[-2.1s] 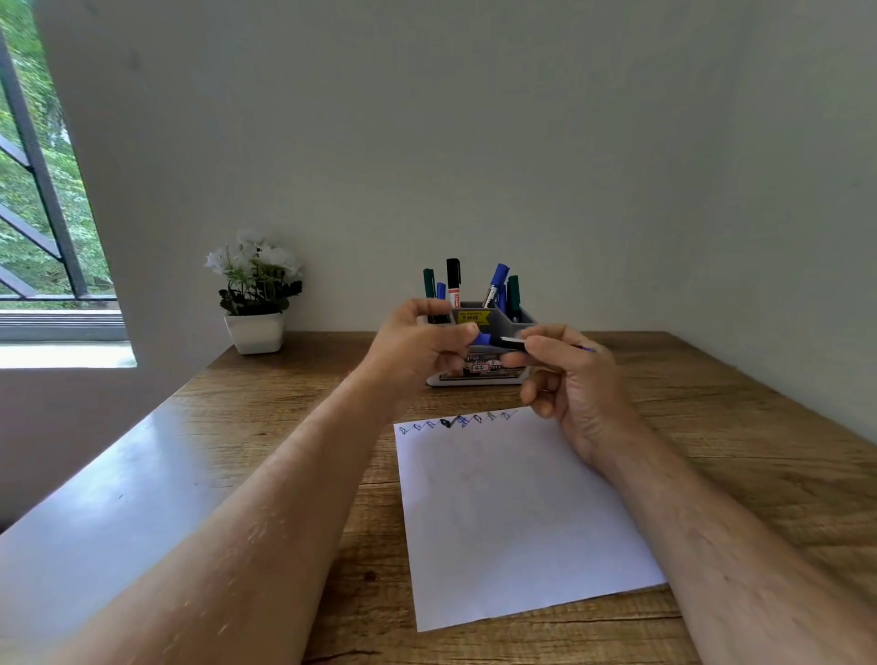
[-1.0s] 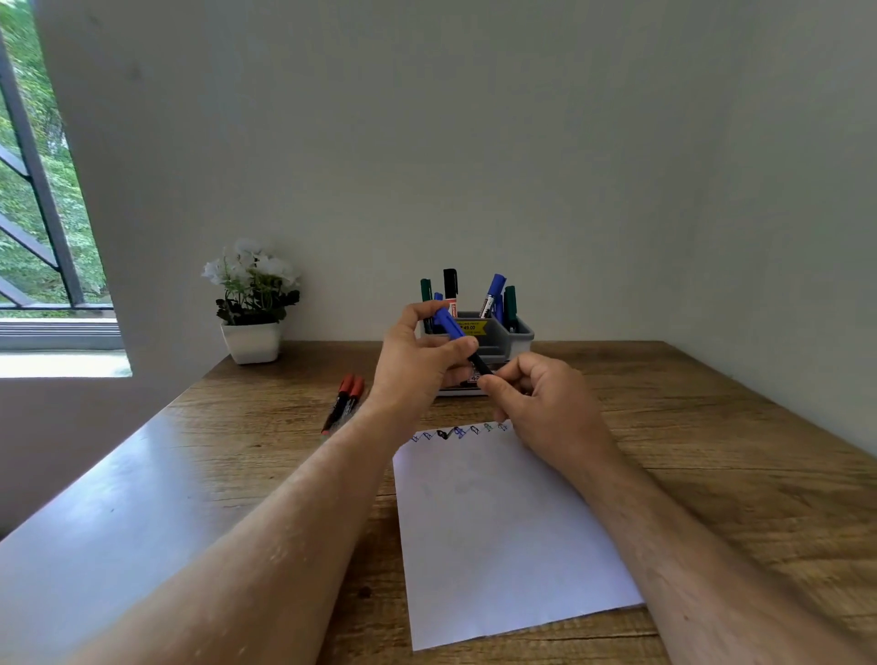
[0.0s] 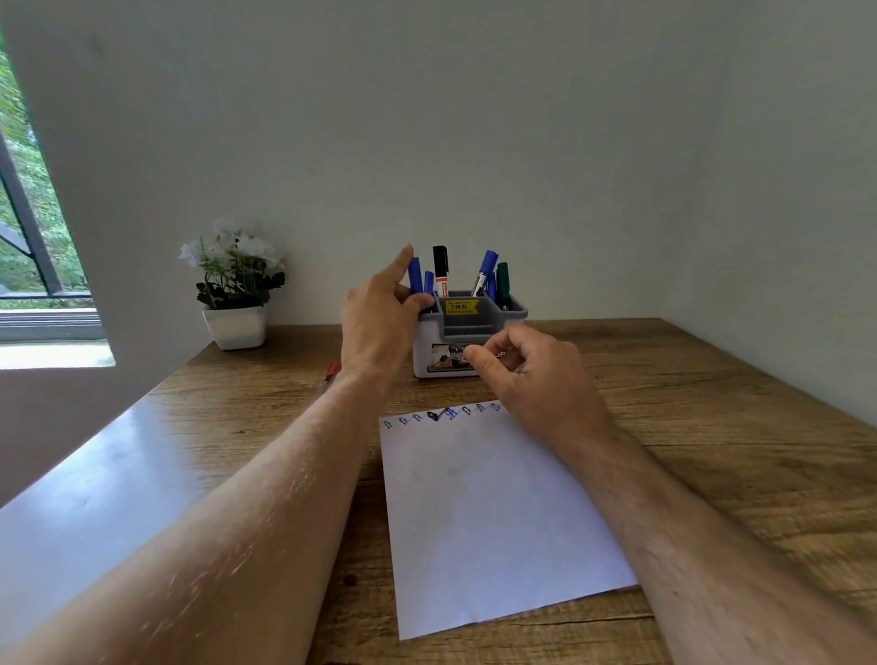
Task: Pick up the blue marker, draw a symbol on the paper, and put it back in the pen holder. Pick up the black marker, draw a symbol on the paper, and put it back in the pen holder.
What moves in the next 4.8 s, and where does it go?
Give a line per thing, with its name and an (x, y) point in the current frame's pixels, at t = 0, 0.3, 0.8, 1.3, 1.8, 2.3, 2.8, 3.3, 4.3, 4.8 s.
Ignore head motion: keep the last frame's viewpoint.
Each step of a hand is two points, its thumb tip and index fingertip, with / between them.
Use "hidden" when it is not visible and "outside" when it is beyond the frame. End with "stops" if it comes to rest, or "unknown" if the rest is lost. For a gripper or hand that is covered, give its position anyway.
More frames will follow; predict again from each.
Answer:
black marker with teal end: hidden hidden (351, 417) (345, 430) (378, 362) (476, 351) (499, 331) (496, 341) (523, 335) (548, 339)
left hand: (428, 287)/(400, 240) (426, 290)/(410, 270) (383, 332)/(363, 328) (377, 387)/(346, 365) (400, 314)/(386, 322) (469, 302)/(461, 309) (475, 298)/(470, 291) (480, 310)/(481, 314) (436, 309)/(476, 298) (479, 353)/(477, 343)
right hand: (469, 345)/(484, 357) (469, 346)/(485, 365) (471, 349)/(487, 376) (470, 352)/(486, 383) (468, 352)/(485, 384) (481, 323)/(485, 377) (498, 340)/(483, 337) (489, 341)/(481, 365) (517, 319)/(501, 299) (530, 329)/(524, 332)

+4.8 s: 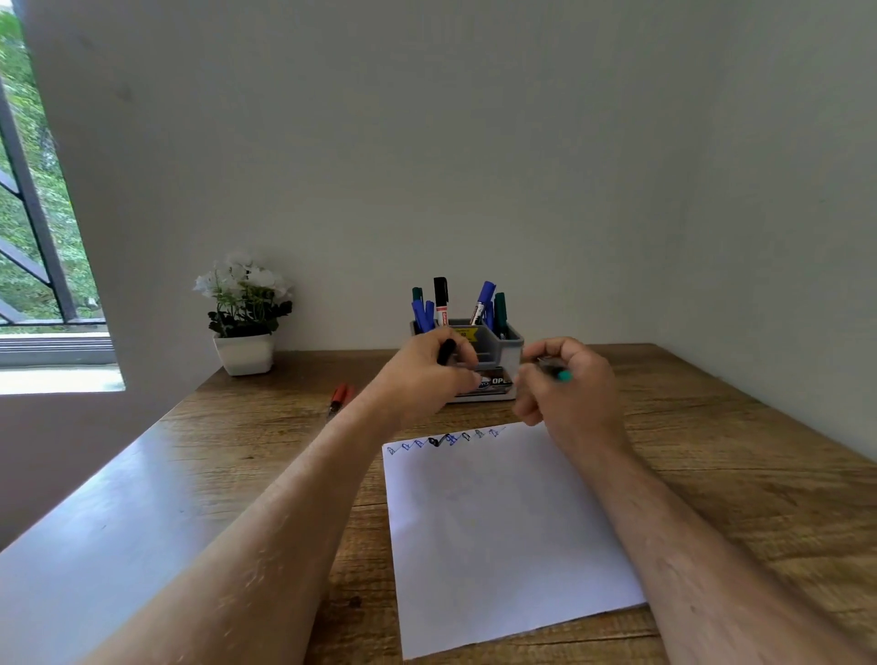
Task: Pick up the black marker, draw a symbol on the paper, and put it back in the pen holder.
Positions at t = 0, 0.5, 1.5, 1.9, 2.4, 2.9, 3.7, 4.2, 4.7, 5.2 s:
black marker with teal end: (543, 369) (558, 392) (547, 396) (545, 396) (551, 394) (554, 373) (533, 366) (525, 359) (512, 340) (397, 284)
left hand: (478, 381)/(475, 371) (492, 445)/(493, 429) (494, 446)/(493, 433) (493, 446)/(493, 433) (493, 448)/(494, 433) (459, 401)/(463, 378) (476, 378)/(482, 364) (480, 379)/(481, 363) (477, 341)/(477, 328) (367, 272)/(368, 267)
right hand: (525, 358)/(520, 361) (510, 412)/(512, 415) (505, 411)/(517, 424) (504, 411)/(518, 424) (512, 409)/(529, 421) (516, 374)/(511, 371) (505, 366)/(495, 360) (523, 351)/(513, 359) (521, 329)/(499, 363) (490, 353)/(492, 403)

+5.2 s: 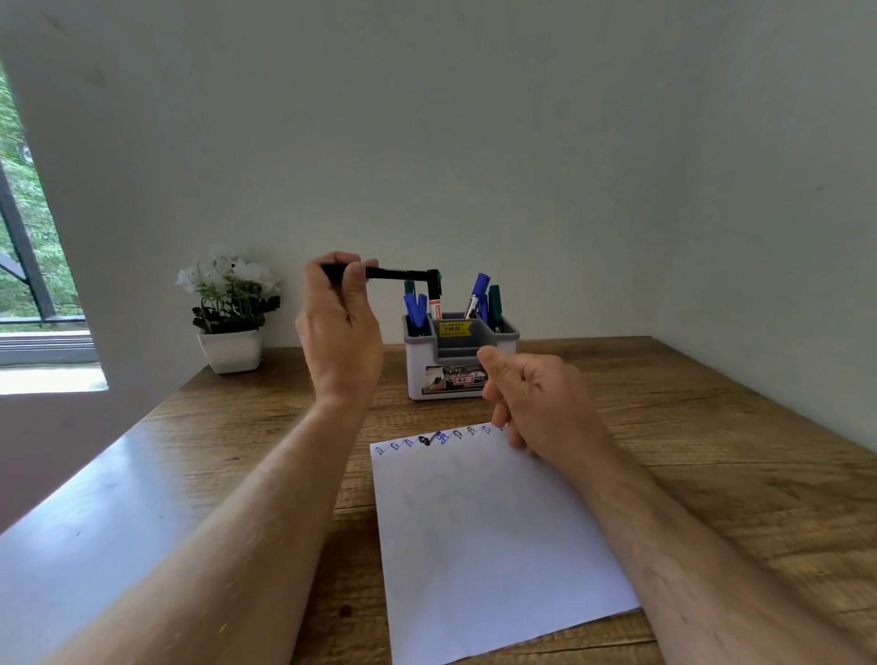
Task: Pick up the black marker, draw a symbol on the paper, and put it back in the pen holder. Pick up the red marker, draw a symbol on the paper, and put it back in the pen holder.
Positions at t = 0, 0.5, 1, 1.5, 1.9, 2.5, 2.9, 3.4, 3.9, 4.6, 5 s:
black marker with teal end: (384, 273) (408, 315) (413, 315) (403, 306) stops
red marker with teal end: hidden hidden hidden hidden hidden (415, 345) (482, 346) (496, 356) (492, 358) (514, 338) (530, 335)
left hand: (355, 264)/(356, 258) (397, 278)/(376, 275) (420, 319)/(411, 320) (362, 392)/(329, 379) (357, 395)/(333, 382) (410, 303)/(413, 324) (477, 331)/(490, 341) (471, 331)/(482, 332) (469, 324)/(480, 327) (436, 321)/(435, 312) (435, 332)/(460, 323)
right hand: (484, 347)/(487, 399) (465, 362)/(483, 409) (468, 362)/(487, 412) (471, 368)/(494, 418) (468, 366)/(490, 417) (470, 365)/(488, 411) (480, 350)/(456, 361) (485, 352)/(485, 393) (481, 349)/(480, 388) (513, 337)/(485, 342) (529, 331)/(523, 298)

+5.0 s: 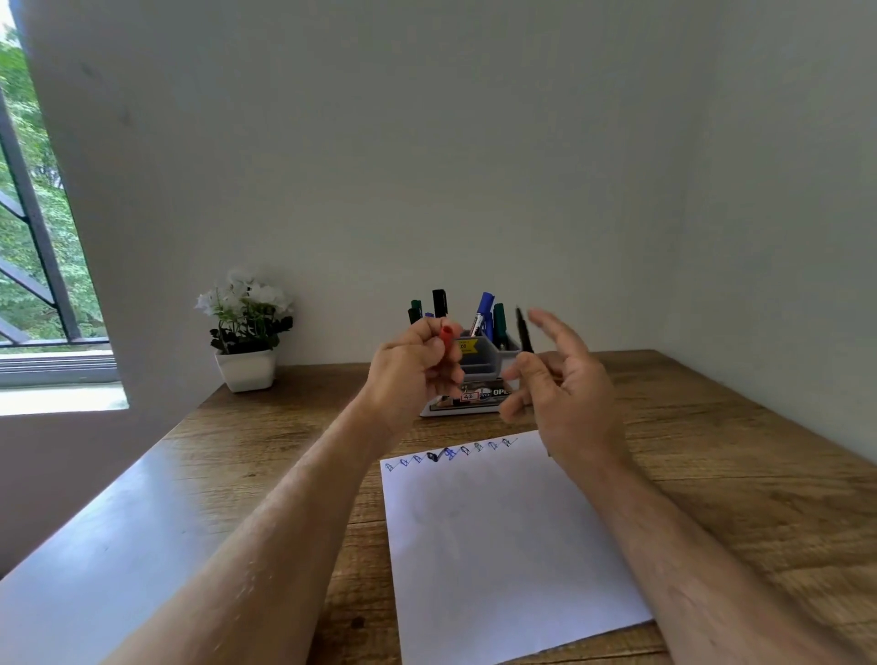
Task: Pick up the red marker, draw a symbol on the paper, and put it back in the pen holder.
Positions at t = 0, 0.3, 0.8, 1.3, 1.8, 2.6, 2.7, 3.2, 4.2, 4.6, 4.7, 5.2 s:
red marker with teal end: (529, 357) (550, 362) (565, 404) (559, 402) (562, 402) (563, 398) (564, 398) (564, 386) (532, 371) (494, 354) stops
left hand: (441, 351)/(465, 343) (475, 374)/(476, 378) (500, 461)/(506, 439) (501, 464)/(517, 445) (500, 465)/(515, 447) (499, 466)/(515, 447) (497, 458)/(514, 445) (477, 406)/(494, 393) (466, 383)/(475, 364) (449, 344)/(456, 332) (452, 347)/(459, 330) (468, 349)/(457, 323)
right hand: (531, 350)/(524, 318) (539, 359)/(530, 357) (521, 418)/(521, 421) (519, 423)/(531, 434) (519, 421)/(532, 433) (522, 421)/(538, 430) (523, 419)/(538, 430) (518, 386)/(510, 387) (528, 369)/(516, 365) (513, 359)/(507, 360) (509, 358)/(503, 362) (503, 356)/(496, 375)

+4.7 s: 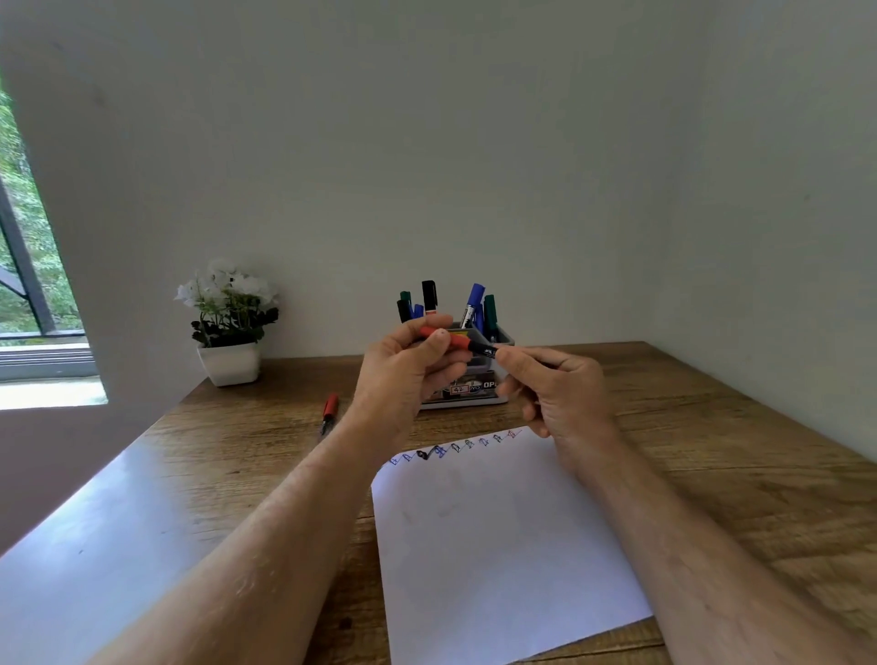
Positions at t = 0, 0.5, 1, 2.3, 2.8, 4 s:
red marker with teal end: (486, 348) (480, 350) (430, 297) (485, 314) stops
red marker with teal end: (326, 422) (326, 422) (326, 422) hidden hidden (477, 367)
left hand: (442, 339)/(449, 322) (458, 341)/(447, 315) (422, 288)/(380, 234) (456, 313)/(429, 312) (364, 406)/(353, 393) (461, 340)/(461, 315)
right hand: (499, 351)/(494, 354) (494, 348)/(486, 368) (520, 348)/(518, 411) (495, 356)/(524, 418) (492, 361)/(526, 422) (472, 384)/(479, 392)

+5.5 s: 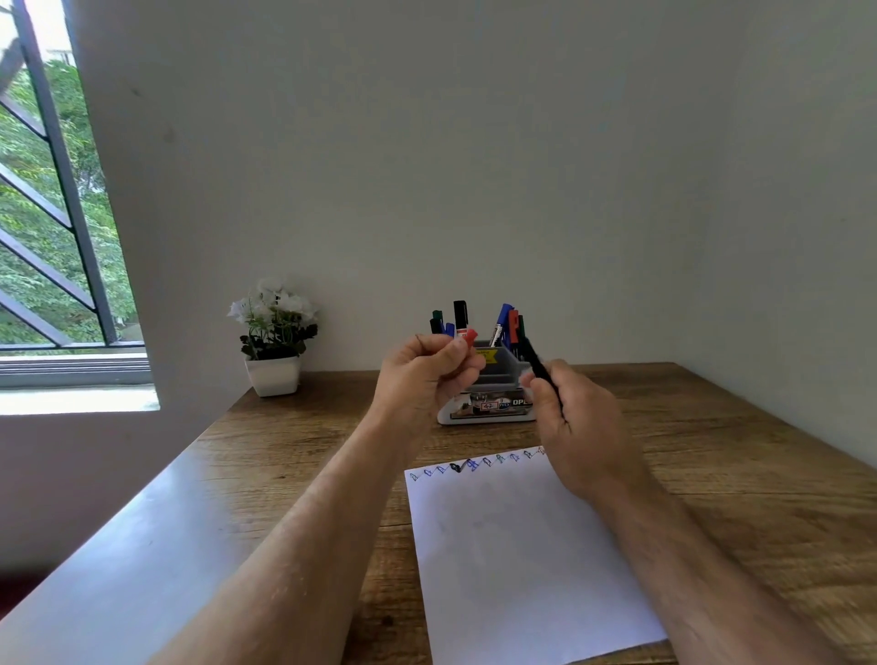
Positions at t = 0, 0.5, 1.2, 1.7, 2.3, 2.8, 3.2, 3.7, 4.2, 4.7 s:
red marker with teal end: (540, 372) (565, 410) (613, 412) (596, 407) (596, 408) (592, 409) (597, 407) (594, 404) (582, 395) (566, 391)
left hand: (461, 348)/(465, 338) (498, 420)/(513, 410) (545, 460)/(545, 442) (541, 466)/(549, 457) (542, 466)/(548, 458) (542, 466)/(547, 457) (537, 468)/(538, 440) (499, 428)/(518, 395) (505, 408)/(528, 391) (507, 415)/(502, 399)
right hand: (536, 375)/(522, 384) (584, 389)/(552, 373) (565, 425)/(568, 428) (557, 429)/(564, 440) (557, 428)/(570, 439) (555, 429)/(569, 441) (563, 425)/(577, 436) (554, 398)/(541, 403) (538, 398)/(533, 394) (533, 401)/(539, 389)

